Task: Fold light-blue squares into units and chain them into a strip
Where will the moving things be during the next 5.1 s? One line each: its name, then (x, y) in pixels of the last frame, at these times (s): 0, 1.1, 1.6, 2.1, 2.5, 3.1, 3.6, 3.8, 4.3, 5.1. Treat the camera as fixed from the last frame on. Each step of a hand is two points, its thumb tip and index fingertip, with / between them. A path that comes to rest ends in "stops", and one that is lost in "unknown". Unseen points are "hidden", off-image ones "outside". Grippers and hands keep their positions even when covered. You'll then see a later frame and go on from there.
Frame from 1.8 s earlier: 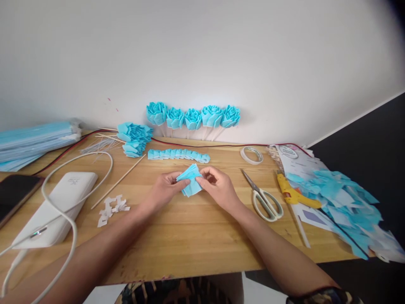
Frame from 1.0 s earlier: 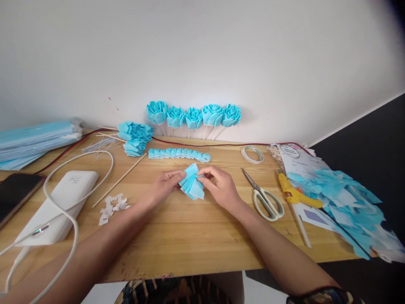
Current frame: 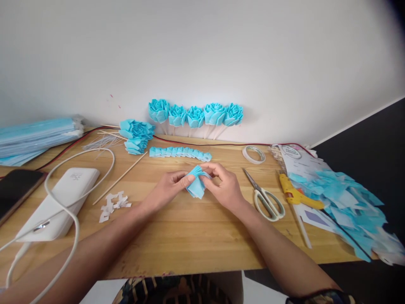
left hand: (196, 177)/(197, 184) (194, 181)/(195, 176) (192, 175)/(192, 171) (194, 178)/(189, 179) (195, 181)/(187, 186) (194, 177)/(189, 179) (189, 169)/(183, 182) (192, 172)/(190, 178) (196, 183)/(191, 183) (191, 175)/(188, 181)
right hand: (203, 177)/(199, 167) (198, 180)/(197, 164) (204, 173)/(202, 173) (201, 176)/(199, 175) (197, 181)/(200, 179) (199, 178)/(202, 181) (197, 180)/(203, 185) (198, 178)/(204, 184) (199, 177)/(200, 179) (201, 174)/(201, 177)

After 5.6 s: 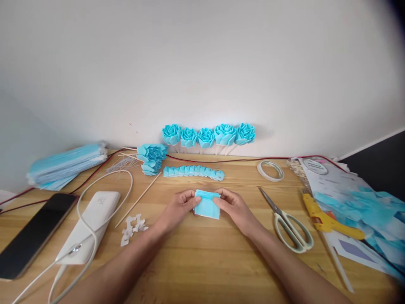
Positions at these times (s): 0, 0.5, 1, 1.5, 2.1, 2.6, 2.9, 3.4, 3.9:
left hand: (204, 198)/(201, 205) (206, 199)/(202, 207) (197, 191)/(200, 204) (203, 203)/(198, 207) (203, 202)/(198, 205) (204, 203)/(200, 205) (207, 205)/(203, 208) (206, 204)/(199, 209) (210, 206)/(207, 205)
right hand: (213, 199)/(213, 201) (211, 204)/(213, 204) (211, 204)/(213, 203) (209, 208)/(212, 205) (210, 207)/(208, 193) (211, 205)/(211, 199) (218, 198)/(216, 201) (214, 205)/(214, 202) (215, 205)/(214, 204)

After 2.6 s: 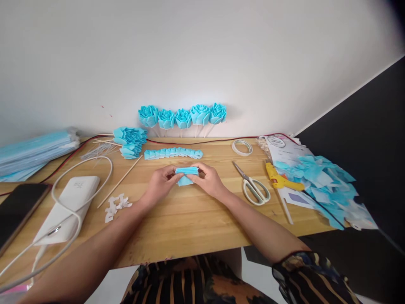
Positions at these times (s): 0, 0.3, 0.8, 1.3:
right hand: (188, 175)/(189, 171) (194, 169)/(194, 172) (191, 174)/(192, 173) (191, 174)/(191, 175)

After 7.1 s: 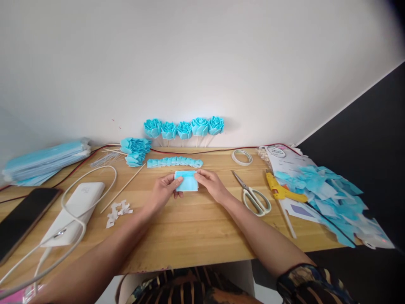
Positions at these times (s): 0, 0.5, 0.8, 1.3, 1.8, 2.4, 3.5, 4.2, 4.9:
left hand: (185, 179)/(183, 187) (188, 183)/(186, 190) (185, 179)/(183, 187) (182, 178)/(182, 187) (186, 182)/(182, 187) (185, 181)/(180, 186) (178, 172)/(180, 169) (187, 187)/(187, 187) (187, 188)/(185, 187)
right hand: (194, 175)/(194, 180) (196, 172)/(192, 180) (190, 180)/(192, 180) (192, 178)/(194, 181) (193, 176)/(192, 180) (190, 179)/(190, 181) (192, 185)/(192, 182) (189, 192)/(186, 173) (190, 185)/(186, 177)

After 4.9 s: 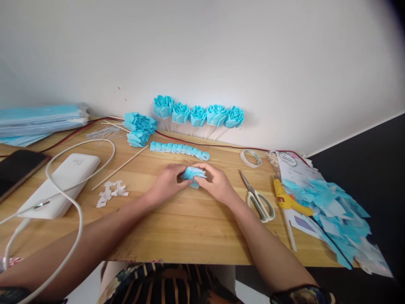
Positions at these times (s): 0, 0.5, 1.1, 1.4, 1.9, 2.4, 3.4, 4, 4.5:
left hand: (191, 179)/(189, 179) (192, 176)/(192, 176) (195, 177)/(194, 177) (193, 174)/(193, 172) (190, 169)/(193, 175) (195, 175)/(193, 181) (194, 171)/(189, 174) stops
right hand: (196, 177)/(192, 167) (194, 178)/(195, 169) (202, 167)/(203, 177) (201, 168)/(203, 176) (202, 168)/(203, 174) (200, 169)/(199, 173) (200, 171)/(200, 171) (202, 169)/(199, 169) (205, 165)/(204, 172)

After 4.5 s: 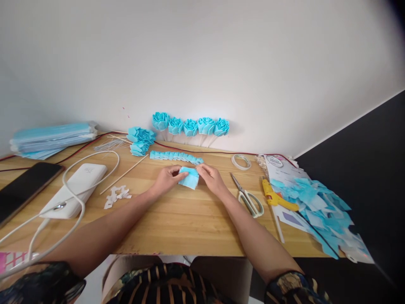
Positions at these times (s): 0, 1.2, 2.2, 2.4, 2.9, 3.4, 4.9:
right hand: (197, 167)/(197, 174) (192, 173)/(193, 174) (196, 168)/(192, 172) (193, 173)/(191, 172) (191, 176)/(195, 178) (191, 176)/(194, 178) (193, 173)/(196, 178)

